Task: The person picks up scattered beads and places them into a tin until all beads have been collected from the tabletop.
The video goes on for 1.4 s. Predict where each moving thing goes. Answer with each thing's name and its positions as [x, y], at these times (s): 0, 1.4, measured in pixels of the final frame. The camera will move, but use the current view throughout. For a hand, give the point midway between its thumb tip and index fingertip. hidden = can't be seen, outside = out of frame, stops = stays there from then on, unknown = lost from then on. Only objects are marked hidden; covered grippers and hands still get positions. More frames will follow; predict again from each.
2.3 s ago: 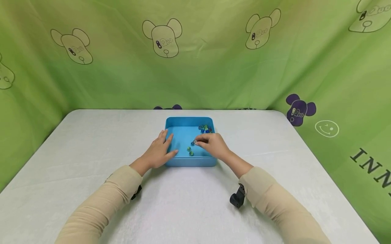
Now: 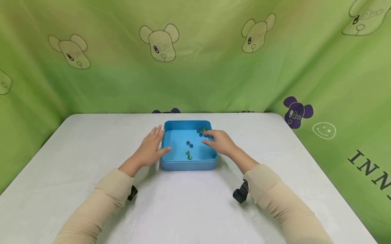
left hand: [177, 138] [143, 147]
right hand: [213, 137] [249, 142]

